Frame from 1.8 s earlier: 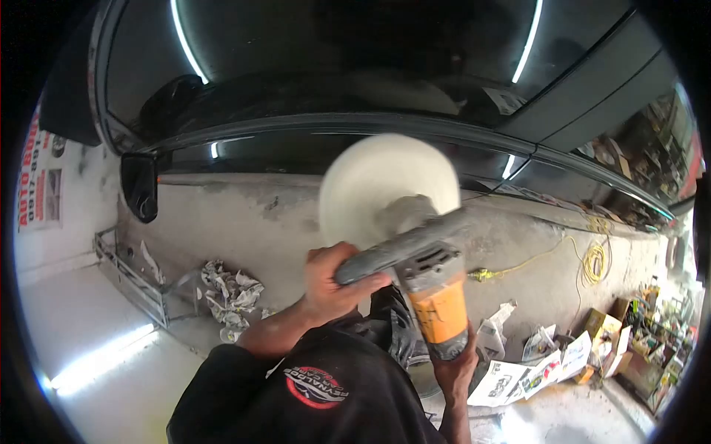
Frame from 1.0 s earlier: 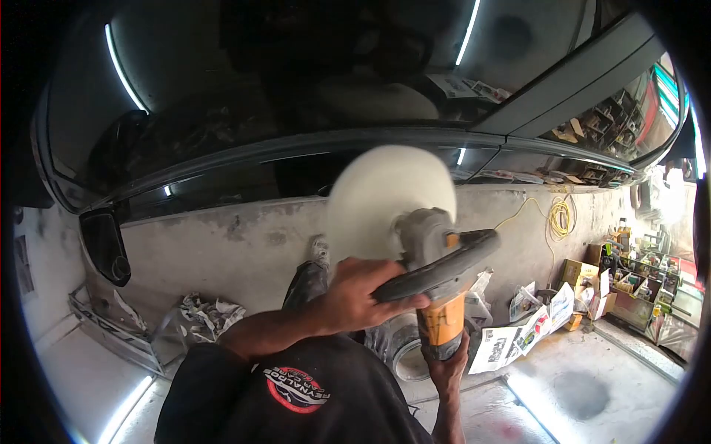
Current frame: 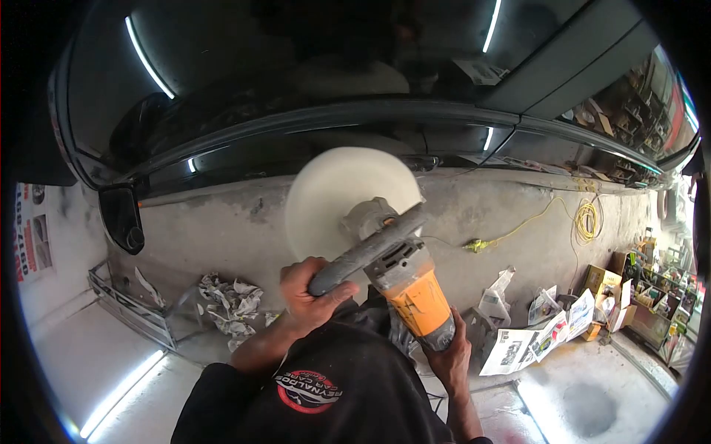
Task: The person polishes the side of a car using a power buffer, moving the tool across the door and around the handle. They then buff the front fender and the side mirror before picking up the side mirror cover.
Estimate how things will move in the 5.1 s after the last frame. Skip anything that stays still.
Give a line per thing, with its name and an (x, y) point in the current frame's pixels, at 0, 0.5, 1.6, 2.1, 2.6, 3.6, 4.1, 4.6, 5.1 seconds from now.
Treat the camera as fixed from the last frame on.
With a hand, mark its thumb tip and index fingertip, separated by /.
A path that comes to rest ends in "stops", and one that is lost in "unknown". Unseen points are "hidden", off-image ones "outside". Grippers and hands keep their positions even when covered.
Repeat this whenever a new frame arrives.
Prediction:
orange power buffer with white pad: (380, 235) (450, 234) (438, 240) (418, 240) (351, 243) (435, 246) (459, 234) (462, 232) (465, 233)
left hand: (359, 285)/(335, 279) (440, 282)/(417, 270) (446, 299)/(423, 283) (414, 298)/(389, 289) (337, 304)/(311, 283) (481, 292)/(472, 286) (518, 282)/(518, 270) (522, 270)/(517, 263) (528, 285)/(527, 275)
right hand: (421, 339)/(455, 307) (461, 347)/(493, 320) (447, 318)/(472, 293) (438, 326)/(464, 299) (384, 331)/(414, 304) (418, 324)/(434, 300) (441, 318)/(450, 291) (449, 321)/(454, 295) (446, 313)/(459, 285)

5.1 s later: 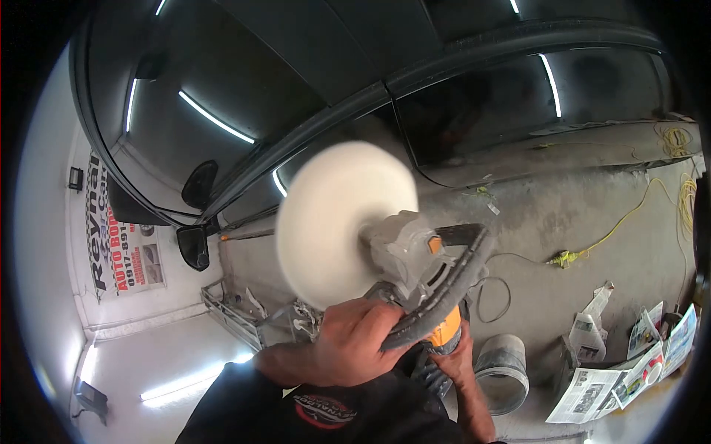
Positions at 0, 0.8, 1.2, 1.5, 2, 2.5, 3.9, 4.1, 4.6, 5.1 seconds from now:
orange power buffer with white pad: (400, 250) (388, 268) (402, 268) (405, 256) (419, 244) (391, 246) (365, 255) (362, 257) (328, 265) (388, 260)
left hand: (429, 334)/(399, 318) (382, 332)/(367, 317) (381, 320)/(371, 305) (372, 299)/(361, 285) (380, 290)/(372, 284) (347, 296)/(342, 283) (316, 291)/(307, 279) (315, 292)/(304, 283) (319, 293)/(308, 281) (334, 298)/(323, 287)
right hand: (425, 346)/(450, 315) (387, 354)/(413, 334) (368, 337)/(396, 325) (375, 312)/(403, 306) (397, 295)/(423, 288) (386, 293)/(410, 287) (378, 339)/(404, 331) (375, 340)/(400, 332) unknown

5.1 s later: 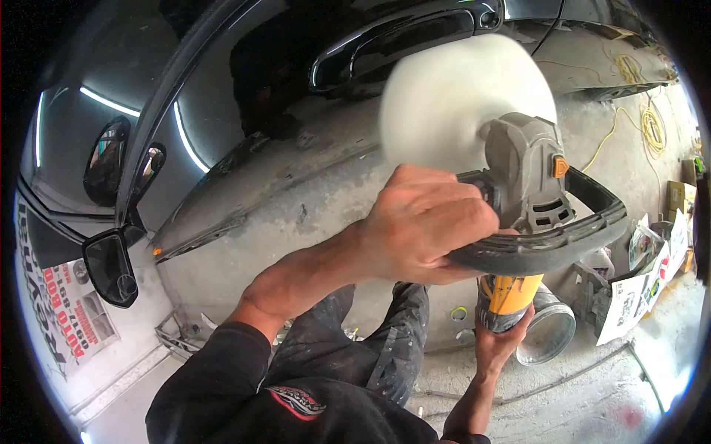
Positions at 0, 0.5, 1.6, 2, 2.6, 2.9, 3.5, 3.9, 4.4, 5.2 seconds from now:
orange power buffer with white pad: (518, 166) (490, 175) (388, 209) (343, 213) (355, 213) (389, 203) (424, 183) (362, 200) (466, 161) (455, 155)
left hand: (499, 257)/(479, 235) (470, 259)/(434, 248) (355, 295)/(324, 295) (325, 325)/(290, 333) (344, 312)/(318, 314) (382, 281)/(357, 283) (421, 266)/(396, 268) (370, 306)/(344, 313) (480, 270)/(459, 283) (508, 268)/(511, 278)
right hand: (482, 310)/(523, 291) (457, 310)/(497, 288) (364, 312)/(394, 292) (336, 320)/(349, 302) (367, 312)/(402, 282) (391, 293)/(423, 272) (404, 275)/(419, 264) (369, 300)/(407, 270) (418, 291)/(457, 266) (387, 275)/(415, 248)

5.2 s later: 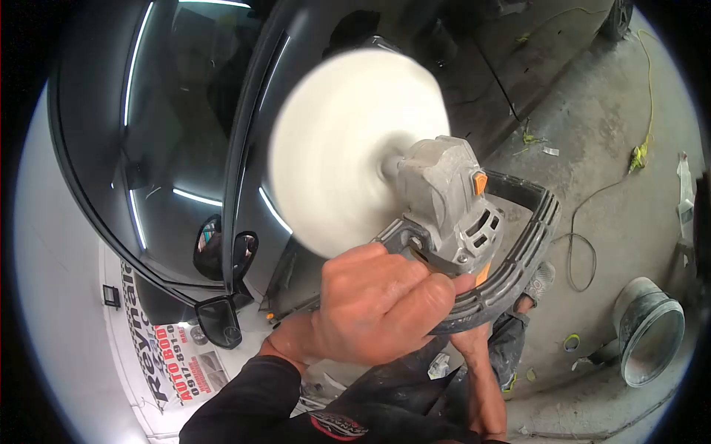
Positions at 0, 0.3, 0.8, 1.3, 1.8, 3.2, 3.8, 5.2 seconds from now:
orange power buffer with white pad: (439, 189) (423, 207) (460, 152) (369, 205) (397, 111) (295, 96) (282, 259) (288, 271)
left hand: (451, 288)/(430, 297) (449, 300)/(436, 299) (469, 267)/(438, 252) (305, 327)/(267, 312) (248, 243)/(215, 213) (154, 186)/(152, 173) (207, 335)/(184, 323) (259, 349)/(240, 348)
right hand: (437, 315)/(464, 285) (438, 325)/(464, 290) (474, 328)/(512, 287) (483, 369)/(528, 309) (500, 409)/(571, 371) outside (356, 427)/(399, 406) (337, 368)/(365, 347)

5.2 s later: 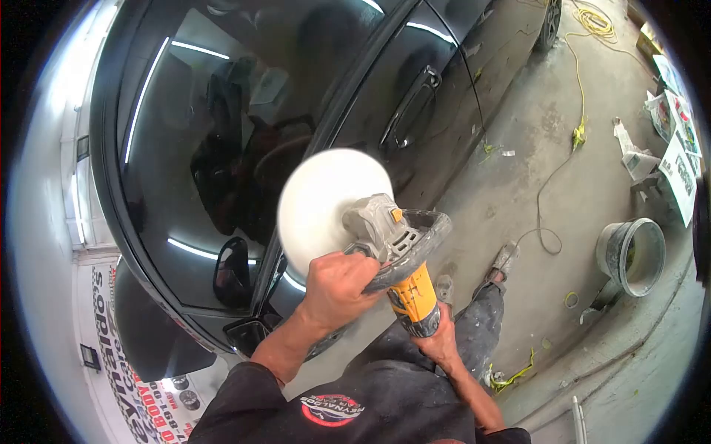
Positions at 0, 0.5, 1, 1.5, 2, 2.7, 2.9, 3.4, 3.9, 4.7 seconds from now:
orange power buffer with white pad: (378, 225) (413, 229) (394, 203) (424, 223) (444, 215) (454, 208) (465, 193) (462, 201) (455, 177) (445, 184)
left hand: (383, 279)/(372, 274) (428, 273)/(421, 266) (409, 255)/(402, 248) (443, 264)/(436, 258) (454, 251)/(452, 245) (452, 245)/(446, 241) (458, 231)/(455, 226) (462, 240)/(457, 231) (446, 216)/(436, 205) (434, 226)/(415, 215)
right hand: (412, 330)/(432, 299) (422, 334)/(439, 306) (416, 319)/(432, 290) (432, 327)/(446, 300) (457, 303)/(472, 279) (474, 286)/(495, 261) (485, 276)/(505, 251) (496, 285)/(511, 258) (505, 270)/(517, 238) (519, 277)/(533, 238)

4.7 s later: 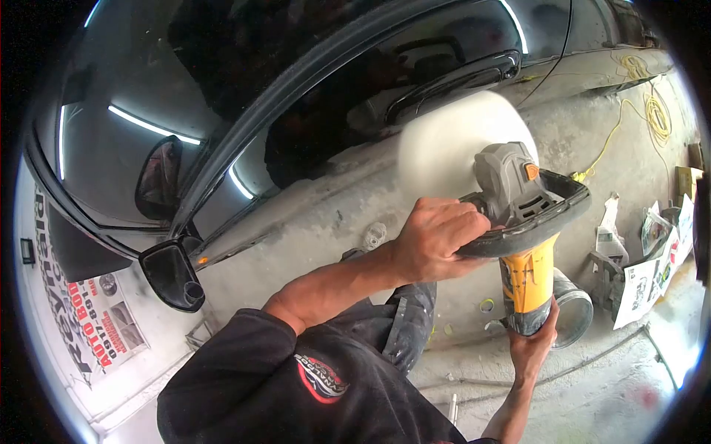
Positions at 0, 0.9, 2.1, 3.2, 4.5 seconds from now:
orange power buffer with white pad: (507, 183) (510, 183) (543, 168) (555, 156) (615, 135)
left hand: (488, 251)/(481, 234) (494, 247)/(491, 232) (548, 239)/(539, 215) (541, 209)/(538, 206) (626, 185)/(634, 180)
right hand: (513, 319)/(548, 290) (515, 319)/(551, 288) (506, 266)/(535, 251) (499, 231)/(513, 225) (549, 242)/(568, 228)

